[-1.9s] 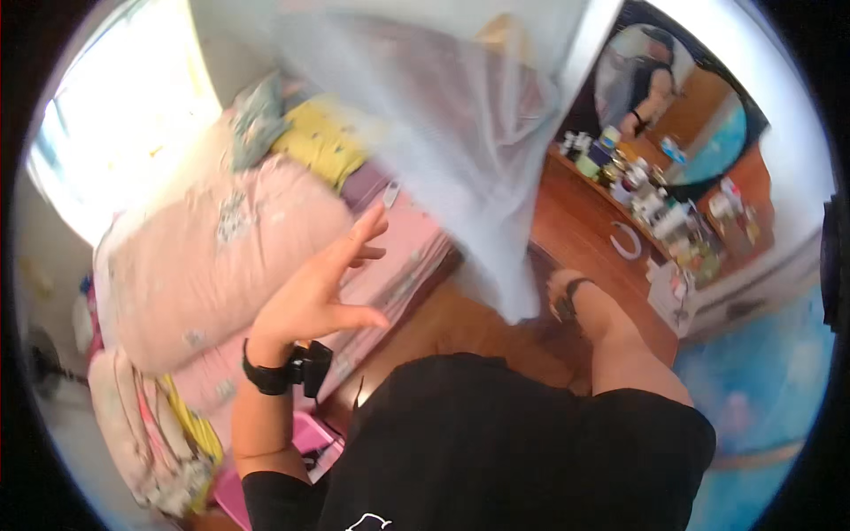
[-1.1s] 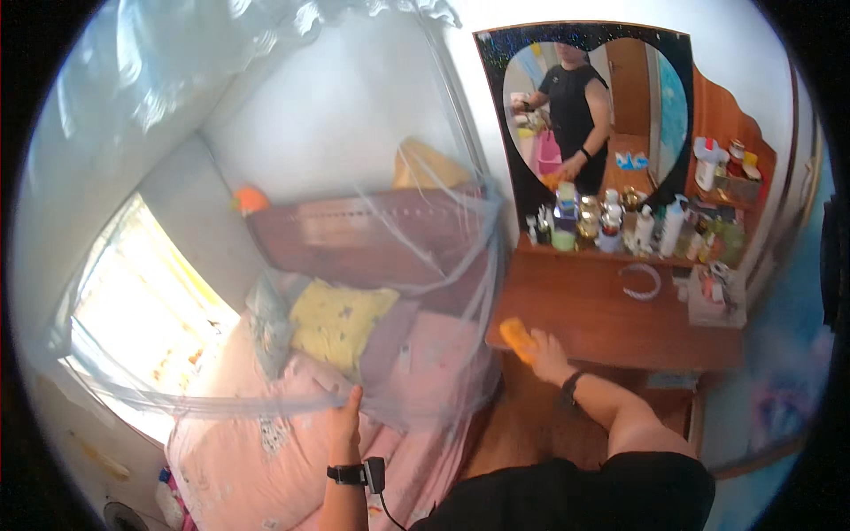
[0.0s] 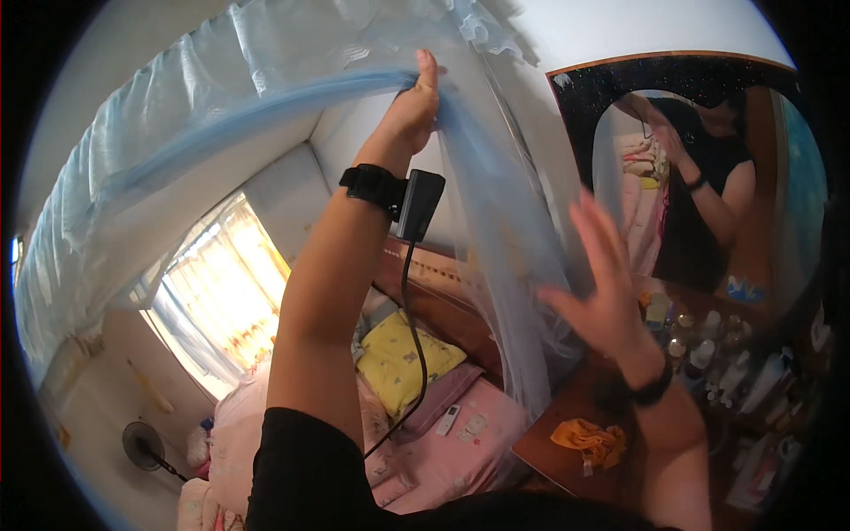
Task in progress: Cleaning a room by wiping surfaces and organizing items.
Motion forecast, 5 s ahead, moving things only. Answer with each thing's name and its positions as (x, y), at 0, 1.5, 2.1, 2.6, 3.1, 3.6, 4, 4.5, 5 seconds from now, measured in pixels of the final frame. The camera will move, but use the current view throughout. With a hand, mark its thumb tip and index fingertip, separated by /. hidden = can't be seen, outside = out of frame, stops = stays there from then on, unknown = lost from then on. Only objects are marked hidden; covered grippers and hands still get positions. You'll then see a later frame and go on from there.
light blue mosquito net: (432, 93) (375, 94) (444, 428) (444, 428) (300, 392) (350, 118) (351, 63) (387, 198) (451, 411)
left hand: (422, 52)/(441, 75) (254, 100)/(273, 82) (253, 352)/(270, 339) outside (273, 373)/(255, 336) (311, 186)/(284, 163) (273, 101)/(279, 98) (261, 120)/(266, 109) (303, 437)/(297, 421)
right hand: (552, 286)/(575, 210) (408, 103)/(397, 69) (568, 463)/(570, 440) (582, 455)/(581, 439) (423, 491)/(394, 474) (462, 82)/(405, 92) (459, 37)/(435, 51) (382, 202)/(383, 206) (577, 465)/(582, 441)

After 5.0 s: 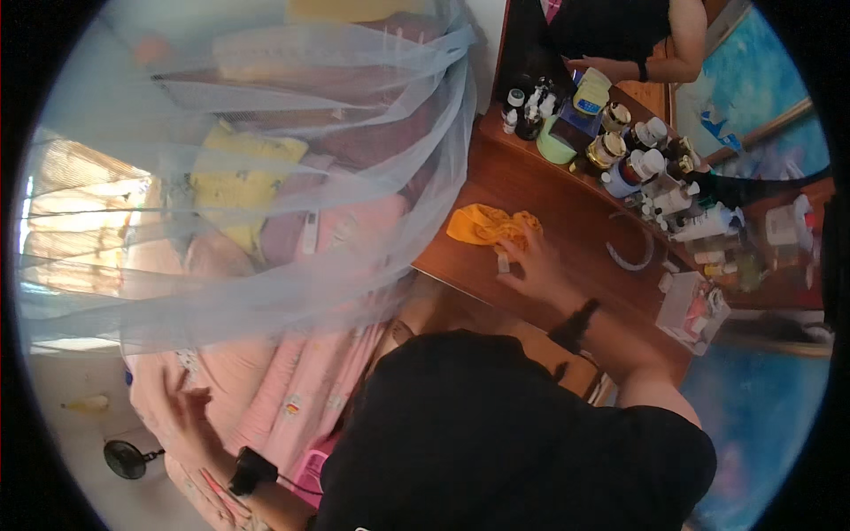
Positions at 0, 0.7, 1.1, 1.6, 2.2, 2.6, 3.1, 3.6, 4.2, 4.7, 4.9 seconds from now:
orange cleaning cloth: (491, 226) (476, 239) (629, 342) (550, 313) (343, 403) (344, 432) (346, 453) (333, 473) outside outside outside
left hand: (181, 395)/(163, 372) (300, 429)/(293, 412) (318, 452)/(312, 434) (336, 525)/(329, 511) outside outside outside outside outside outside outside
right hand: (499, 277)/(497, 244) (467, 263)/(462, 243) (620, 350)/(630, 332) (555, 316)/(562, 303) (334, 386)/(327, 394) unknown

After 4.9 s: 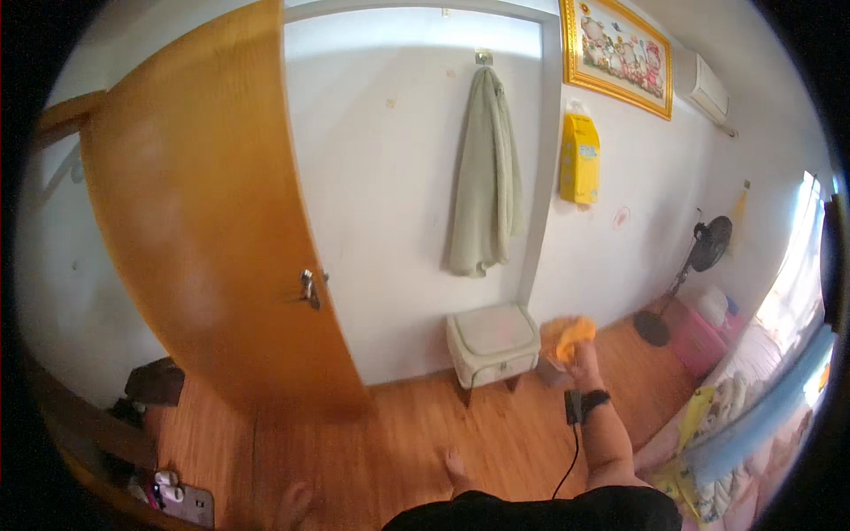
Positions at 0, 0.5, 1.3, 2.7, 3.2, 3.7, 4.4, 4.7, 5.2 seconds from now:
orange cleaning cloth: (568, 337) (510, 62) (488, 55) (567, 14) (472, 13) (411, 78) (307, 243) (250, 287) (175, 326)
left hand: (306, 490)/(310, 484) (330, 334)/(330, 334) (334, 312)/(333, 311) (388, 254)/(386, 254) (378, 268)/(372, 267) (340, 353)/(330, 353) (362, 492)/(350, 501) (312, 475)/(304, 481) (226, 455)/(227, 461)
right hand: (572, 335)/(573, 322) (505, 63)/(521, 55) (491, 53)/(491, 44) (553, 12)/(562, 8) (481, 15)/(478, 7) (415, 75)/(404, 64) (311, 234)/(289, 242) (254, 283)/(243, 289) (178, 320)/(173, 326)

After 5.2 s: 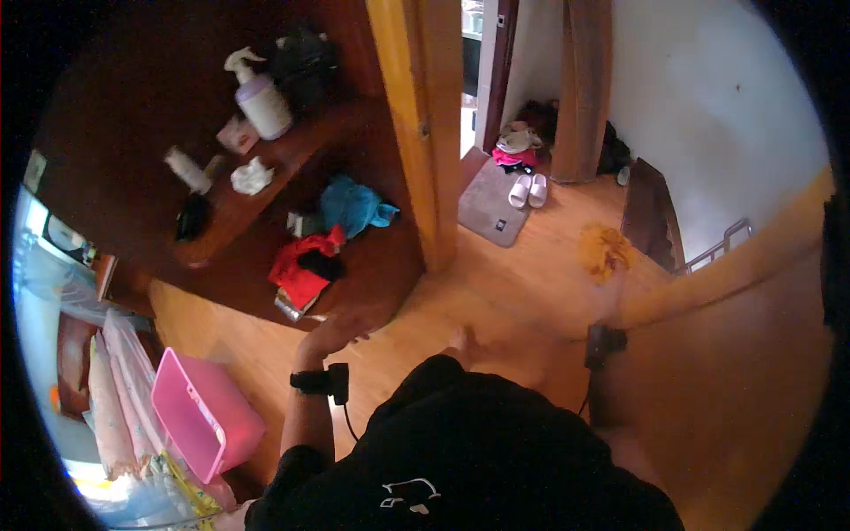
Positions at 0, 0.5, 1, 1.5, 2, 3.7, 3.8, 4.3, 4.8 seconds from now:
orange cleaning cloth: (604, 251) (645, 244) (627, 168) (511, 78) (456, 40) (457, 31) (460, 33) (471, 35) (484, 37)
left hand: (371, 321)/(378, 313) (510, 158)/(513, 154) (520, 107)/(519, 112) (468, 69)/(468, 76) (434, 47)/(435, 53) (466, 23)/(467, 23) (471, 25)/(472, 26) (481, 28)/(483, 30) (490, 31)/(492, 33)
right hand: (613, 258)/(606, 247) (652, 246)/(646, 243) (625, 165)/(622, 162) (513, 72)/(505, 75) (455, 37)/(447, 38) (486, 20)/(492, 24) (496, 17)/(501, 21) (500, 13)/(506, 15) (508, 13)/(511, 17)

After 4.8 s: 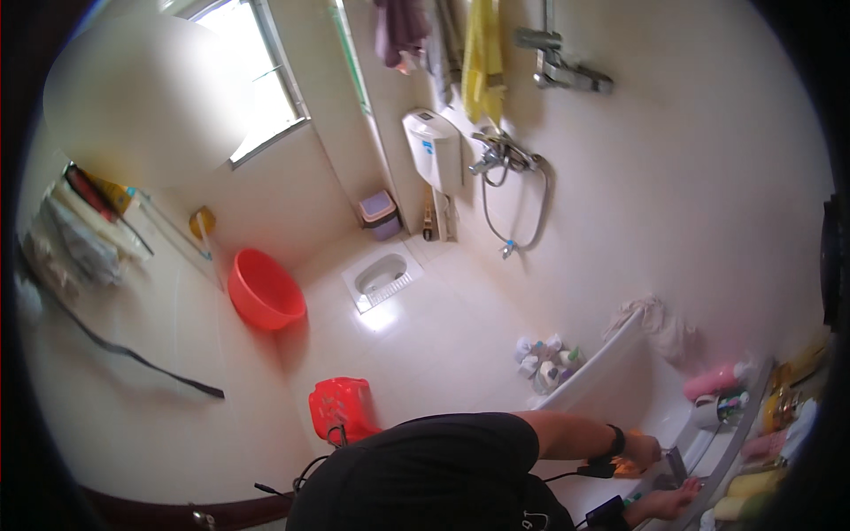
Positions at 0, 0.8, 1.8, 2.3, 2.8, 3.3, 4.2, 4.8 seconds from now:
orange cleaning cloth: (627, 465) (596, 425) hidden hidden hidden (626, 436) (629, 431) (640, 406)
left hand: (645, 465)/(648, 461) (591, 420)/(608, 408) (533, 354)/(548, 346) (508, 335)/(523, 328) (538, 368)/(552, 361) (645, 417)/(642, 414) (664, 417)/(664, 417) (668, 379)/(668, 378)
right hand: (696, 492)/(698, 479) (683, 374)/(678, 360) (606, 303)/(605, 294) (609, 295)/(611, 286) (648, 388)/(649, 381) (632, 429)/(637, 421) (619, 446)/(627, 442) (653, 424)/(647, 419)

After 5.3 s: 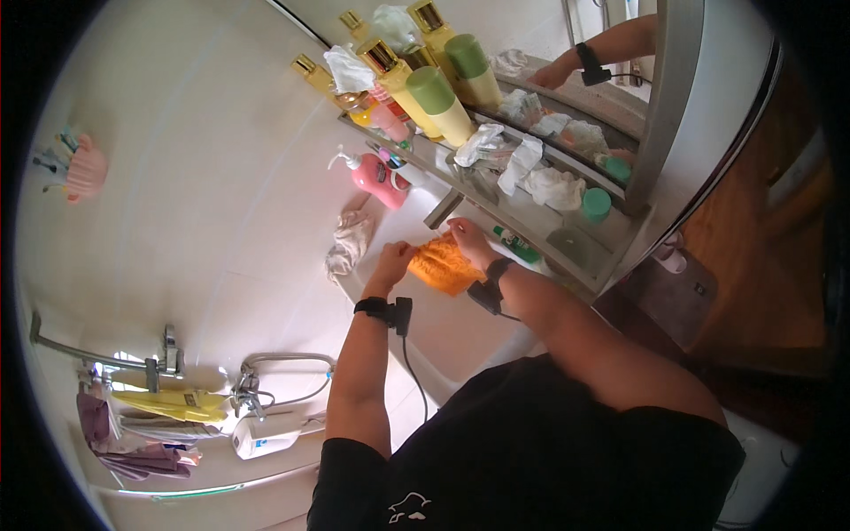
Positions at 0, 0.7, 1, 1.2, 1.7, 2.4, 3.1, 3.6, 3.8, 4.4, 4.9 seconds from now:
orange cleaning cloth: (444, 264) (440, 251) (430, 261) (438, 251) (442, 250) (448, 247) (433, 261) (442, 250) (440, 247) (439, 251) (476, 252)
left hand: (419, 251)/(415, 246) (423, 247)/(448, 241) (424, 244)/(439, 232) (425, 240)/(447, 228) (444, 245)/(459, 249) (438, 239)/(431, 214) (411, 230)/(415, 232) (404, 237)/(392, 230) (399, 239)/(392, 237) (408, 245)/(406, 240) (455, 219)/(468, 214)
right hand: (455, 224)/(451, 228) (440, 231)/(436, 226) (423, 259)/(417, 240) (437, 254)/(430, 236) (438, 245)/(448, 249) (460, 242)/(460, 232) (443, 247)/(441, 235) (453, 231)/(453, 237) (448, 223)/(451, 227) (457, 206)/(451, 209) (478, 221)/(483, 219)

